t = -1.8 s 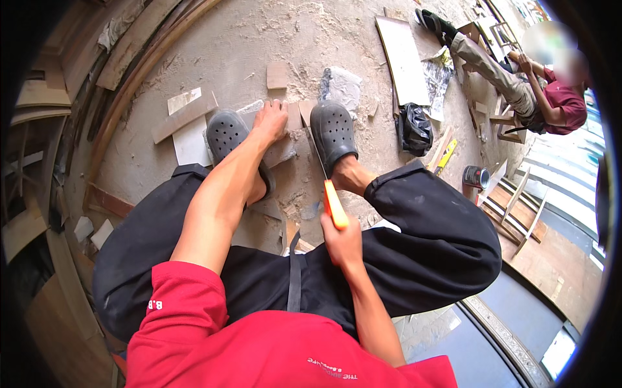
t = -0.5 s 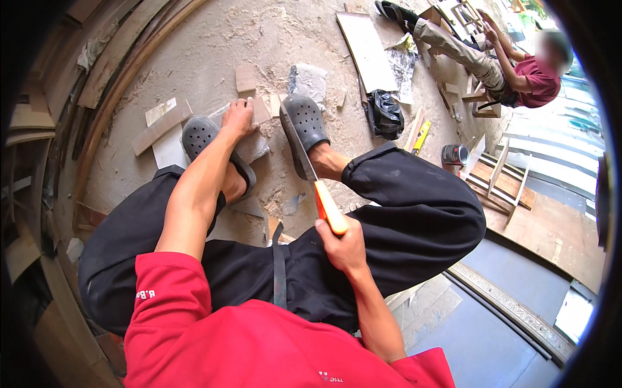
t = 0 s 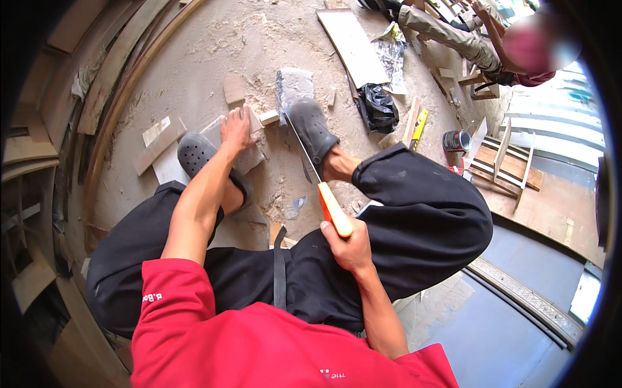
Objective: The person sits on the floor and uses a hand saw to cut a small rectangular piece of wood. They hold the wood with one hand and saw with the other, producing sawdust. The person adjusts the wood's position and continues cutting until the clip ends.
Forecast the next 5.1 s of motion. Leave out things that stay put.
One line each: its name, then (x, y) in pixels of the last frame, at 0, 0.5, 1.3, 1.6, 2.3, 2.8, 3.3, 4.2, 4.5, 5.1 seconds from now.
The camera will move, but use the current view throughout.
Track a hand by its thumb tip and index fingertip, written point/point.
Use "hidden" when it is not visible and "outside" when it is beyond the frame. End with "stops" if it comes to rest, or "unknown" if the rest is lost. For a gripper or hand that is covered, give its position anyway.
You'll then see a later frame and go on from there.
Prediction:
hand saw with orange-yellow handle: (321, 184) (315, 163) (317, 166) (319, 165) (323, 162) (324, 162) (325, 162) stops
thin rectangular wooden board: (236, 130) (226, 137) (236, 149) stops
left hand: (255, 138)/(246, 105) (248, 125)/(243, 109) (254, 126)/(251, 118) (264, 130)/(253, 120) (289, 158)/(289, 142) (273, 137)/(259, 135) (288, 136)/(280, 143) (256, 123)/(253, 129) (266, 121)/(251, 128) (255, 127)/(251, 131)
right hand: (323, 223)/(329, 228) (312, 200)/(315, 210) (312, 198)/(316, 210) unknown

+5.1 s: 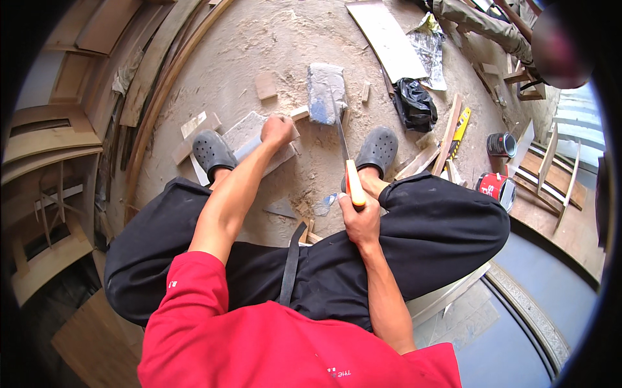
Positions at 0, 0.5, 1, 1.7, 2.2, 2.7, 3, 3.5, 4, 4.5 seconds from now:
hand saw with orange-yellow handle: (349, 162) (338, 164) (333, 163) (309, 173) (311, 174) (312, 172) (310, 171) (311, 168) (315, 162) (329, 174)
left hand: (287, 123)/(284, 126) (289, 116)/(286, 115) (291, 110)/(283, 113) (284, 117)/(280, 118) unknown
right hand: (343, 194)/(347, 202) (336, 198)/(340, 204) (331, 198)/(337, 202) (314, 206)/(323, 209) (316, 210)/(325, 210) (318, 208)/(325, 209) (316, 206)/(323, 205) (315, 205)/(324, 203) (322, 197)/(329, 196) (337, 207)/(346, 211)

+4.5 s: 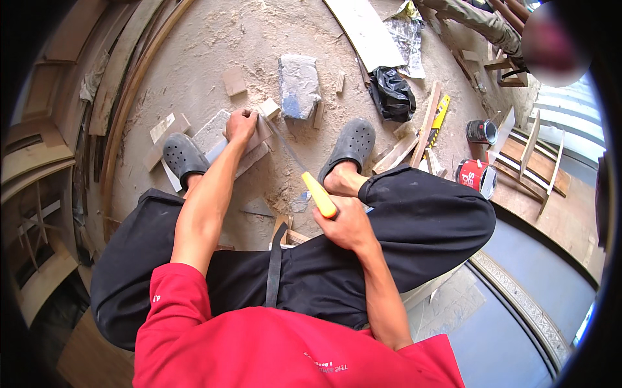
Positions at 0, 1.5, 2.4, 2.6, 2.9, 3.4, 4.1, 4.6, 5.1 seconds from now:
hand saw with orange-yellow handle: (305, 175) (322, 157) (334, 153) (332, 153) (330, 153) (304, 151) (304, 142) (307, 134) (339, 67)
thin rectangular wooden board: (238, 142) (239, 145) (233, 143) (233, 142) (234, 143) (239, 137) (226, 131) (231, 119) (256, 128)
left hand: (254, 113)/(252, 114) (259, 115)/(259, 111) (268, 133)/(265, 121) (277, 148)/(272, 149) (270, 140)/(265, 108) (248, 155)/(229, 127) (202, 127)/(235, 120) (187, 112)/(238, 96) (251, 123)/(263, 110)
right hand: (315, 209)/(325, 212) (324, 196)/(329, 198) (330, 190)/(335, 196) (329, 191)/(334, 197) (326, 190)/(332, 196) (295, 188)/(299, 200) (287, 179)/(290, 189) (288, 175)/(295, 185) (312, 117)/(331, 98)

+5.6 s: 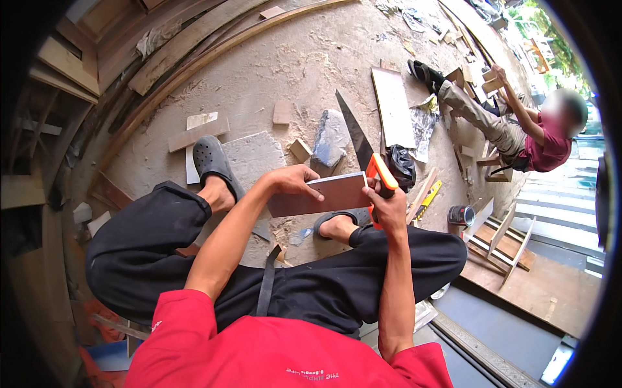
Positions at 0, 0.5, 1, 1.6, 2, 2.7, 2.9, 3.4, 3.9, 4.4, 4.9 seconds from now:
hand saw with orange-yellow handle: (371, 158) (395, 176) (352, 177) (354, 173) (353, 172) (354, 171) (355, 169) (354, 168) (353, 160) (356, 172) (336, 161)
thin rectangular wooden board: (319, 194) (340, 178) (299, 164) (278, 167) (279, 165) (282, 164) (281, 165) (279, 165) (278, 165) (278, 169) (279, 171)
left hand: (322, 200)/(322, 193) (274, 156)/(276, 173) (292, 160)/(279, 156) (275, 166)/(261, 151) (288, 180)/(259, 156) (294, 165)/(270, 134) (292, 159)/(278, 133) (291, 161)/(281, 132) (270, 202)/(279, 156) (283, 197)/(279, 153) (256, 113)/(248, 101)
right hand: (366, 189)/(375, 192) (376, 194)/(381, 197) (336, 200)/(341, 201) (339, 197)/(342, 200) (338, 196)/(342, 198) (338, 196)/(342, 198) (340, 195)/(345, 198) (337, 194)/(342, 191) (336, 187)/(341, 186) (339, 199)/(344, 200) (320, 189)/(328, 180)

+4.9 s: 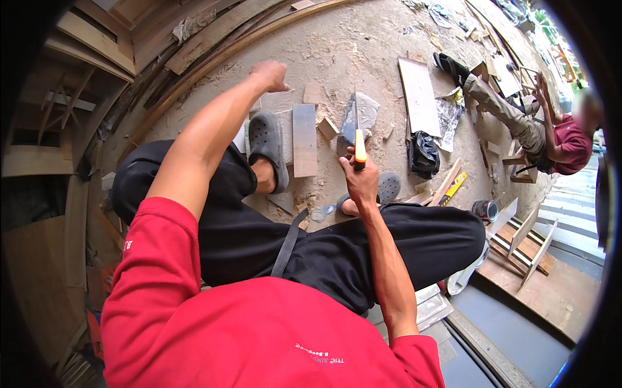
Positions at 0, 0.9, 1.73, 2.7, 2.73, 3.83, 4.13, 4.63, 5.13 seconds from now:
hand saw with orange-yellow handle: (359, 134) (351, 141) (350, 136) (355, 137) (355, 138) (375, 144) (373, 146) (339, 143) (319, 145)
left hand: (286, 90)/(278, 80) (304, 127)/(297, 110) (303, 125)/(295, 105) (305, 119)/(297, 106) (306, 119)/(299, 105) (289, 163)/(311, 148) (295, 161)/(315, 147) (298, 111)/(293, 107) (301, 112)/(298, 112)
right hand: (342, 159)/(350, 152) (339, 173)/(345, 167) (338, 167)/(344, 160) (341, 167)/(347, 162) (342, 168)/(347, 164) (360, 167)/(365, 167) (356, 170)/(362, 170) (333, 166)/(339, 175) (315, 169)/(324, 177)

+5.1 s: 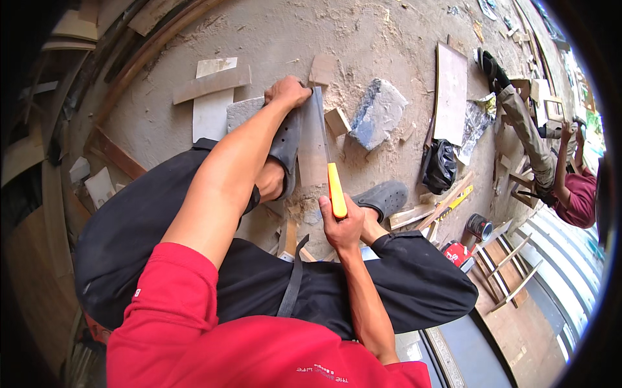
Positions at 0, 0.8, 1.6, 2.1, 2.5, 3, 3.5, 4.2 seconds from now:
hand saw with orange-yellow handle: (330, 164) (326, 174) (339, 170) (335, 165) (331, 161) (325, 154) (332, 150) (330, 142)
right hand: (321, 199)/(332, 208) (316, 208)/(328, 215) (334, 207)/(337, 208) (331, 204)/(335, 206) (327, 197)/(331, 199) (321, 191)/(328, 196) (329, 185)/(333, 191) (328, 178)/(333, 186)

